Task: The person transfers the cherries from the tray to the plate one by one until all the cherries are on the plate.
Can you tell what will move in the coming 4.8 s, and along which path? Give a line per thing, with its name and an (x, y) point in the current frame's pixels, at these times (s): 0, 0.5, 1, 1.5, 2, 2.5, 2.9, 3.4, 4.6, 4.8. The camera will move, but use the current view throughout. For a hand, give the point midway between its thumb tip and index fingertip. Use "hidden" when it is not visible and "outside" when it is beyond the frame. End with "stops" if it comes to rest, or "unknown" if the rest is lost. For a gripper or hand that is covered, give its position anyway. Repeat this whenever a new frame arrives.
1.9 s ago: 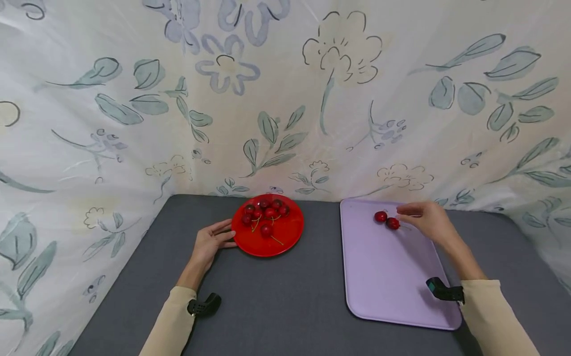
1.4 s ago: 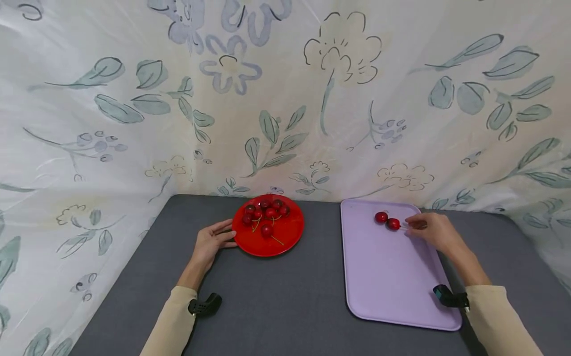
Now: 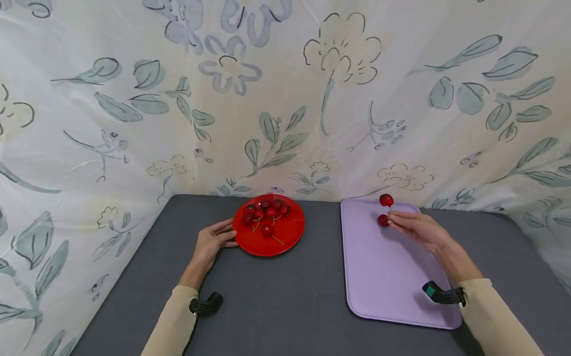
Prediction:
red cherry with stem: (386, 200) (372, 198) (344, 200) (316, 208) (288, 210) (274, 214) (268, 218) stops
right hand: (396, 217) (382, 214) (353, 215) (327, 220) (300, 221) (285, 224) (279, 227) (279, 227) (344, 200) (368, 201)

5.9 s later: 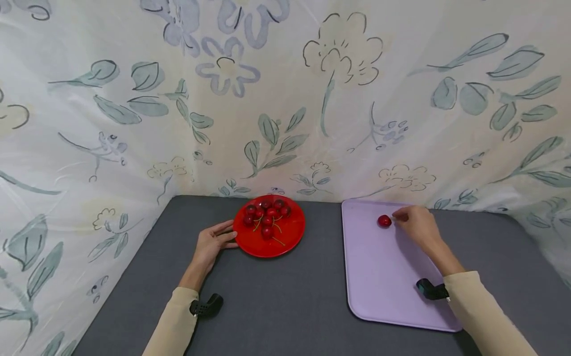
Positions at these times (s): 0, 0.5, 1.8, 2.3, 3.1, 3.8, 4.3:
red cherry with stem: (384, 222) (385, 218) (344, 206) (319, 208) (282, 216) (279, 220) (277, 221)
right hand: (399, 218) (400, 223) (358, 215) (333, 218) (294, 222) (289, 227) (297, 221)

